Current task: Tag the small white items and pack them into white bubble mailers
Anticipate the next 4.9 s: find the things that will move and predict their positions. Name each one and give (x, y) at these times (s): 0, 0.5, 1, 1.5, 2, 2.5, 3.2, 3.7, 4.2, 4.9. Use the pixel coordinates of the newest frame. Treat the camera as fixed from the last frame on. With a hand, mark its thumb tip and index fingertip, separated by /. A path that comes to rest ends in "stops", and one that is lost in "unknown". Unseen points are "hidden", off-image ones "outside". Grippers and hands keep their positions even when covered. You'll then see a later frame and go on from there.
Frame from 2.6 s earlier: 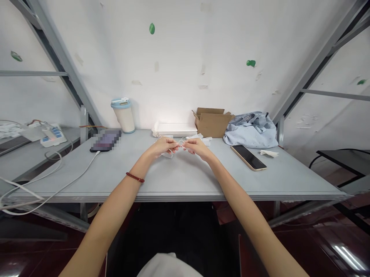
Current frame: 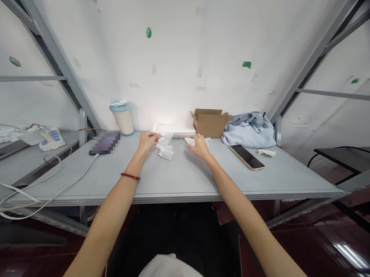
small white item with string loop: hidden hidden (189, 142) (184, 139) (183, 139) (183, 139) stops
left hand: (161, 134)/(160, 136) (158, 138)/(158, 138) (158, 138)/(157, 136) (173, 141)/(174, 139) (178, 142)/(175, 144) (178, 141)/(176, 142) (178, 141)/(176, 143) (178, 144)/(177, 145) (179, 144)/(177, 146) (177, 142)/(174, 145)
right hand: (189, 145)/(188, 139) (191, 146)/(187, 140) (191, 144)/(187, 143) (188, 137)/(187, 137) (187, 136)/(187, 137) (186, 137)/(186, 138) (186, 137)/(186, 138) (186, 139)/(185, 140) (187, 141)/(184, 140) (183, 141)/(183, 139)

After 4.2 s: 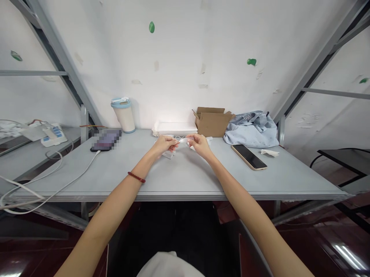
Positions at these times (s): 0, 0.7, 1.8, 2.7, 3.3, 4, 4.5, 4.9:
small white item with string loop: (184, 140) (182, 139) (166, 140) (166, 139) hidden hidden hidden hidden
small white item with string loop: hidden hidden hidden (192, 142) (187, 138) stops
left hand: (180, 142)/(179, 144) (178, 141)/(176, 143) (160, 143)/(159, 145) (156, 142)/(157, 145) (173, 139)/(172, 143) (179, 141)/(174, 146) (178, 141)/(175, 141) (178, 143)/(176, 141)
right hand: (188, 140)/(185, 138) (184, 139)/(185, 138) (194, 146)/(192, 142) (196, 142)/(192, 140) (193, 135)/(191, 137) (188, 132)/(189, 138) stops

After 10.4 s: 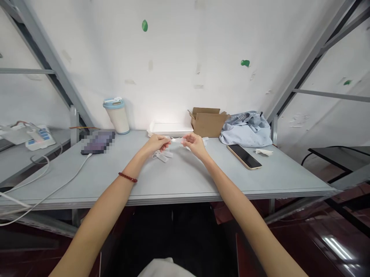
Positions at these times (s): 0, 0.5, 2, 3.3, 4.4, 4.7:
small white item with string loop: (177, 141) (161, 138) hidden hidden hidden hidden
left hand: (171, 138)/(170, 143) (155, 133)/(156, 137) (173, 143)/(175, 141) unknown
right hand: (181, 142)/(184, 139) (188, 146)/(188, 143) (183, 141)/(185, 144) (185, 135)/(185, 141) (181, 140)/(184, 145) (181, 141)/(183, 147)

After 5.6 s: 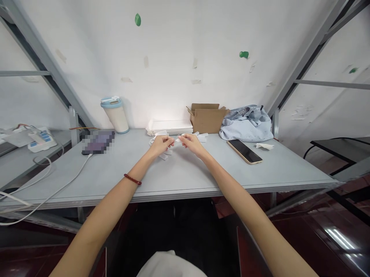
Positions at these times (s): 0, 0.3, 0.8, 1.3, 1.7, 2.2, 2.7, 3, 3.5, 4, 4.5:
small white item with string loop: (179, 140) (178, 142) (161, 135) (160, 135) hidden hidden hidden hidden hidden hidden hidden
small white item with string loop: hidden hidden hidden (191, 140) (188, 144) (182, 138) (181, 140) (180, 140) (180, 140) (180, 141) (179, 143)
left hand: (176, 139)/(173, 145) (176, 141)/(173, 147) (155, 131)/(156, 136) (151, 136)/(153, 136) (161, 135)/(162, 138) (171, 139)/(172, 141) (172, 139)/(172, 141) (175, 139)/(172, 142) (175, 140)/(173, 142) (174, 141)/(173, 142) (174, 144)/(173, 146)
right hand: (178, 136)/(181, 142) (177, 138)/(182, 144) (183, 136)/(185, 136) (196, 145)/(191, 140) (189, 146)/(187, 144) (181, 138)/(182, 138) (181, 137)/(181, 139) (180, 138)/(180, 140) (179, 138)/(181, 140) (179, 138)/(180, 140) (178, 140)/(180, 143)

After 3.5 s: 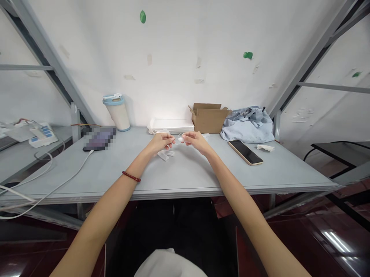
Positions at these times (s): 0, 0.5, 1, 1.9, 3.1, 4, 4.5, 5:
small white item with string loop: (182, 139) (182, 140) (180, 142) (182, 139) (179, 142) (162, 133) (163, 134) hidden
left hand: (177, 139)/(175, 141) (176, 140)/(174, 141) (175, 143)/(175, 144) (173, 135)/(174, 139) (177, 140)/(174, 144) (158, 134)/(157, 136) (157, 134)/(155, 136) (166, 134)/(166, 137)
right hand: (181, 137)/(182, 139) (181, 137)/(182, 139) (180, 139)/(181, 142) (180, 135)/(182, 139) (178, 137)/(180, 141) (188, 145)/(186, 141) (186, 144)/(185, 143) (184, 136)/(183, 138)

